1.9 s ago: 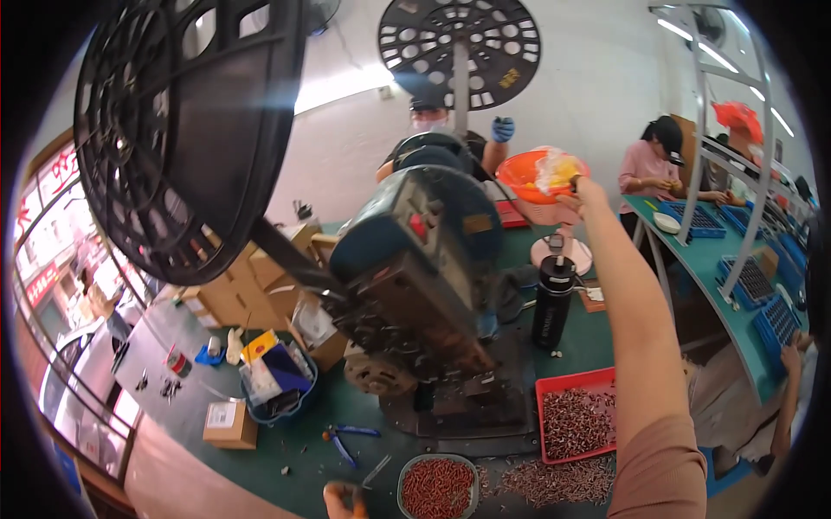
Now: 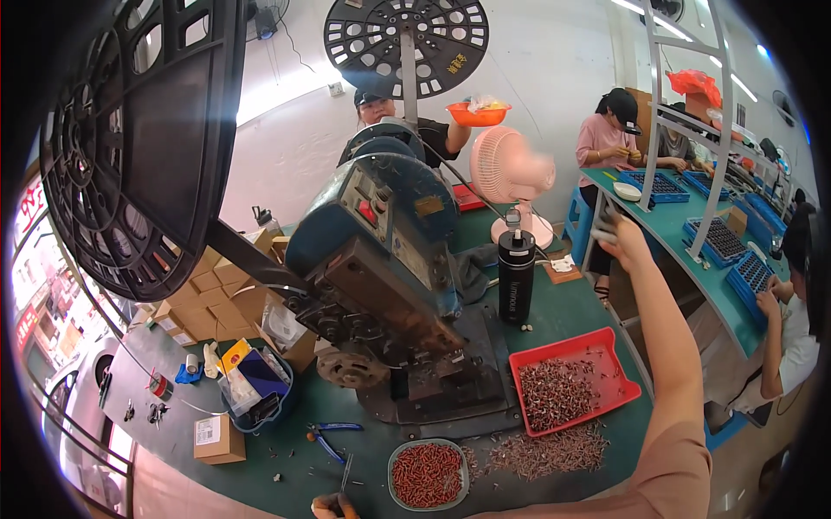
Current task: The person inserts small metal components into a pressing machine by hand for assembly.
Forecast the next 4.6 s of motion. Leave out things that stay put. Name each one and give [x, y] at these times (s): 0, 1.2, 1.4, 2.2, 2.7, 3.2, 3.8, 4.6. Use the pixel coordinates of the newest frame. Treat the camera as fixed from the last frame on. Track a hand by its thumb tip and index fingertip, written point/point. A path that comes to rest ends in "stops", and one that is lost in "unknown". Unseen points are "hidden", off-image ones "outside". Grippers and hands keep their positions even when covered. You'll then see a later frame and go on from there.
short thin metal strip: [347, 474] [334, 460] [330, 461] [323, 465] [288, 370] hidden hidden hidden
left hand: [343, 498]/[334, 497] [328, 479]/[324, 481] [327, 476]/[323, 478] [317, 480]/[315, 481] [272, 391]/[272, 388] [230, 366]/[226, 370] [234, 372]/[230, 373] [223, 380]/[218, 379]
right hand: [607, 210]/[600, 213] [647, 384]/[652, 376] [651, 382]/[655, 374] [660, 383]/[665, 371] [684, 382]/[685, 369] [689, 385]/[692, 374] [685, 384]/[686, 374] [667, 381]/[673, 387]

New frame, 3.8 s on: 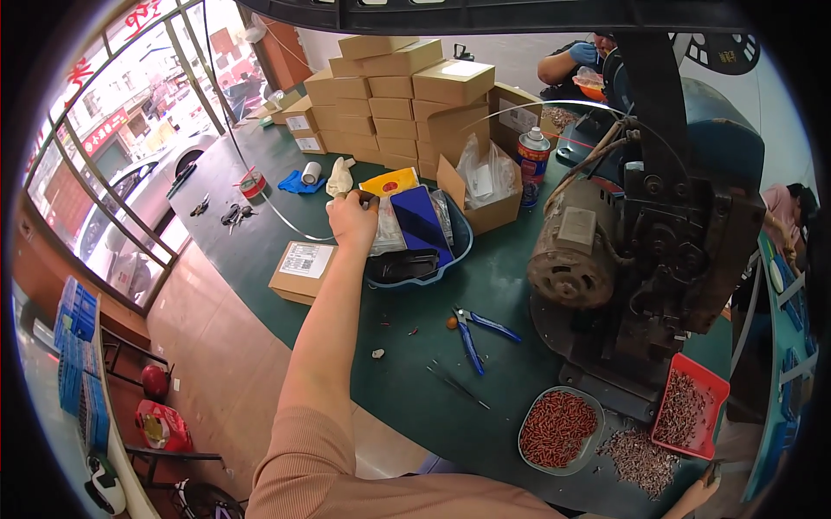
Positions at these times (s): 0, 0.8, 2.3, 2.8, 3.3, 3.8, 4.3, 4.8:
left hand: [370, 202]/[363, 201] [349, 206]/[343, 203] [461, 413]/[470, 391] [522, 457]/[547, 432] [532, 465]/[557, 449] [530, 463]/[555, 447] [533, 466]/[559, 451] [556, 464]/[581, 449]
right hand: [709, 476]/[715, 468] [715, 463]/[710, 471] [697, 453]/[707, 449] [649, 481]/[655, 476] [595, 456]/[601, 446] [599, 476]/[606, 466] [590, 472]/[599, 463] [603, 454]/[606, 449]

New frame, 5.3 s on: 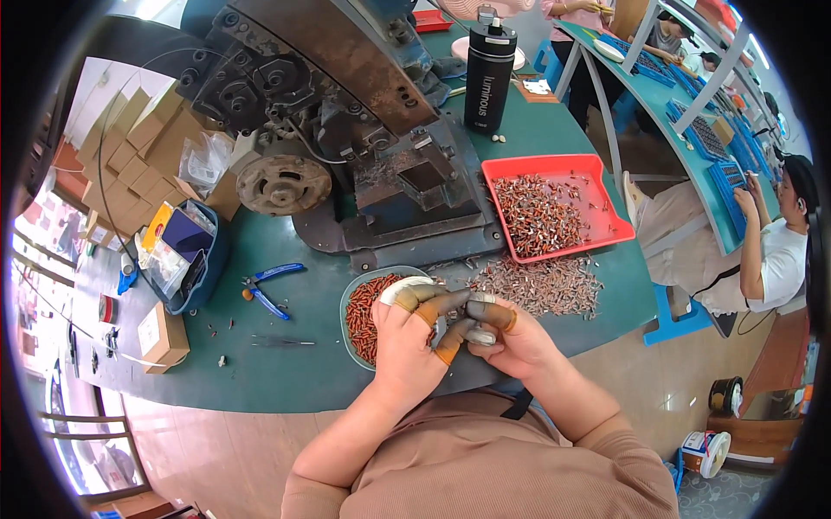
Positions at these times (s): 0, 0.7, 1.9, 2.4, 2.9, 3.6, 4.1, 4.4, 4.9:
small red component: hidden [470, 318] [431, 309] [416, 203] [421, 150] [425, 146] [423, 143] hidden hidden
small metal terminal: hidden hidden hidden [455, 176] [426, 147] [430, 142] hidden hidden hidden
left hand: [458, 325]/[458, 293] [458, 330]/[458, 315] [432, 324]/[422, 312] [407, 219]/[401, 210] [409, 171]/[408, 163] [415, 174]/[411, 165] [413, 169]/[412, 160] [407, 171]/[403, 160] [409, 318]/[394, 289]
right hand: [477, 303]/[466, 304] [483, 307]/[476, 310] [509, 336]/[510, 330] [470, 180]/[469, 178] [434, 149]/[439, 145] [436, 152]/[441, 149] [431, 156]/[434, 152] [424, 157]/[426, 152] [504, 350]/[500, 335]

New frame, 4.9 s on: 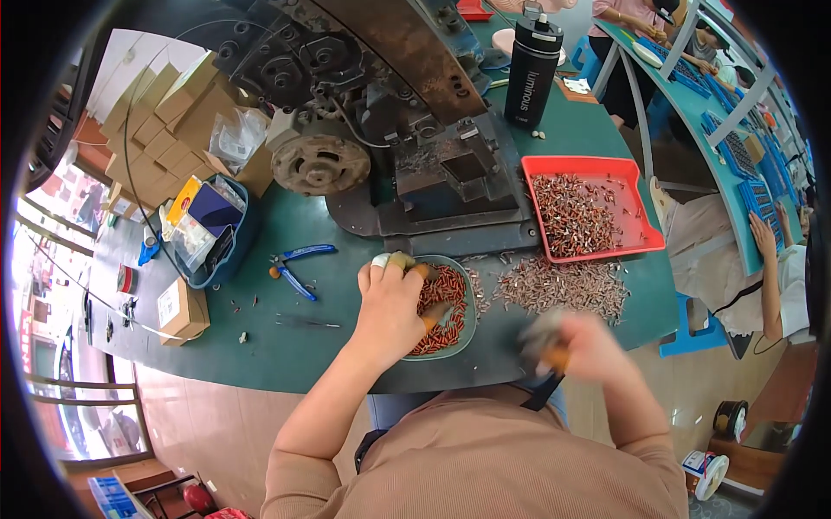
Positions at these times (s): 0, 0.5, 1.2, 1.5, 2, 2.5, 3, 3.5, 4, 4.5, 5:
small red component: hidden hidden hidden hidden [483, 282] [469, 301] [469, 299] [467, 249] [464, 144] [470, 138] [471, 137]
small metal terminal: hidden hidden hidden hidden hidden hidden hidden [508, 256] [469, 136] [476, 134] hidden
left hand: [440, 306]/[428, 277] [434, 295]/[424, 275] [432, 305]/[428, 282] [435, 294]/[433, 277] [472, 298]/[470, 282] [465, 312]/[453, 301] [461, 310]/[455, 297] [453, 260]/[449, 249] [454, 165]/[452, 157] [460, 164]/[458, 155] [463, 163]/[460, 156]
right hand: [531, 348]/[529, 333] [493, 304]/[491, 288] [446, 278]/[441, 275] [451, 282]/[447, 286] [491, 287]/[490, 284] [518, 331]/[513, 317] [519, 365]/[516, 339] [523, 270]/[526, 260] [475, 146]/[482, 146] [480, 147]/[490, 148] [481, 148]/[491, 147]

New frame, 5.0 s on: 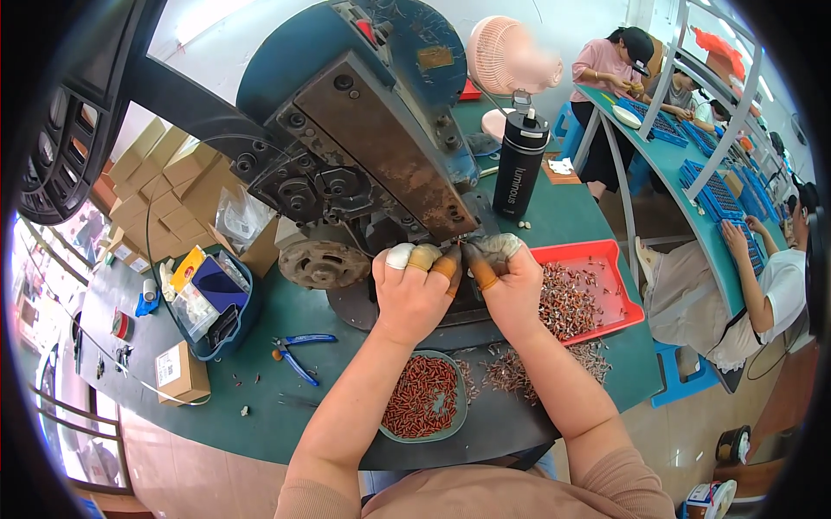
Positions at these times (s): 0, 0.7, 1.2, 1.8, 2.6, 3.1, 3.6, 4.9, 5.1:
small red component: hidden hidden hidden hidden [435, 376] [449, 395] [449, 400] [441, 276] [449, 254]
small metal terminal: hidden hidden hidden hidden hidden hidden hidden [488, 273] [466, 243]
left hand: [452, 265]/[449, 262] [441, 263]/[440, 256] [431, 396]/[424, 375] [420, 375]/[417, 364] [431, 390]/[426, 378] [442, 404]/[434, 395] [438, 409]/[433, 400] [433, 289]/[429, 281] [439, 271]/[439, 264]
right hand: [469, 252]/[477, 251] [454, 250]/[456, 249] [550, 310]/[555, 300] [522, 340]/[523, 329] [445, 382]/[442, 377] [518, 398]/[514, 386] [517, 411]/[516, 400] [499, 278]/[496, 287] [474, 246]/[474, 253]

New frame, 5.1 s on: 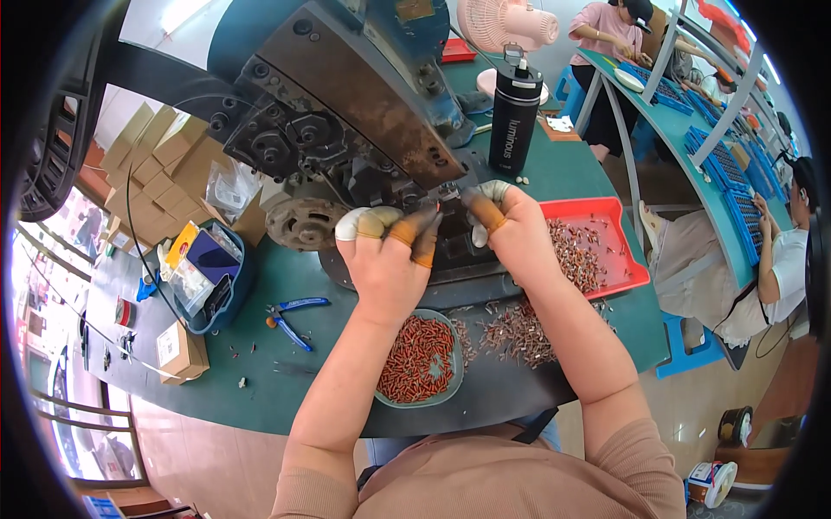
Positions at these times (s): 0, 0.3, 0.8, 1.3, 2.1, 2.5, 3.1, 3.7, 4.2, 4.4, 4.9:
small red component: [439, 205] [448, 196] [450, 193] hidden hidden hidden hidden hidden hidden hidden hidden
small red component: hidden hidden hidden hidden hidden hidden [452, 334] [458, 363] [452, 369] stops
left hand: [430, 224]/[428, 215] [434, 219]/[434, 214] [439, 219]/[434, 214] [436, 222]/[434, 216] [418, 344]/[416, 335] [409, 348]/[410, 335] [441, 345]/[439, 329] [455, 373]/[444, 361] [446, 379]/[440, 367] stops
right hand: [466, 198]/[467, 205] [461, 194]/[462, 200] [462, 196]/[461, 201] [456, 207]/[460, 207] [495, 333]/[494, 324] [433, 344]/[432, 334] [457, 337]/[455, 334] [519, 365]/[515, 352] [520, 370]/[519, 357] [518, 366]/[515, 354] [518, 355]/[514, 344]

